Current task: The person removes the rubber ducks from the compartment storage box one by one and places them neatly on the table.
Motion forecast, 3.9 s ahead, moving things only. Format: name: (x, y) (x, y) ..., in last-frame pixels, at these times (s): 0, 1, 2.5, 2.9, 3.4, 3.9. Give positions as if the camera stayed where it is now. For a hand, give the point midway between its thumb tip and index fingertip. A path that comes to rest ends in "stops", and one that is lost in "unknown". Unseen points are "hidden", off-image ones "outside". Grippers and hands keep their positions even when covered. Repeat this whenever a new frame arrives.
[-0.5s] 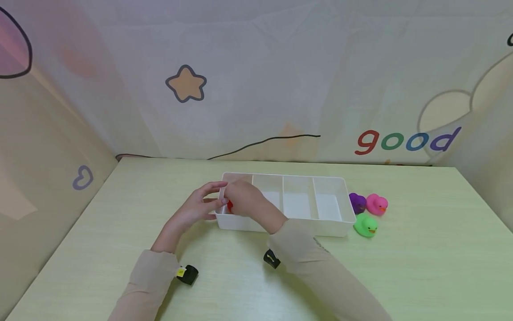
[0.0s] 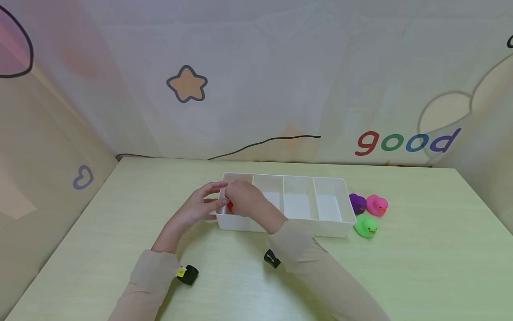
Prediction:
red rubber duck: (232, 206) (247, 188) (315, 190) (337, 191) (358, 197) (376, 203)
right hand: (234, 202) (248, 188) (316, 187) (337, 187) (357, 192) (375, 199)

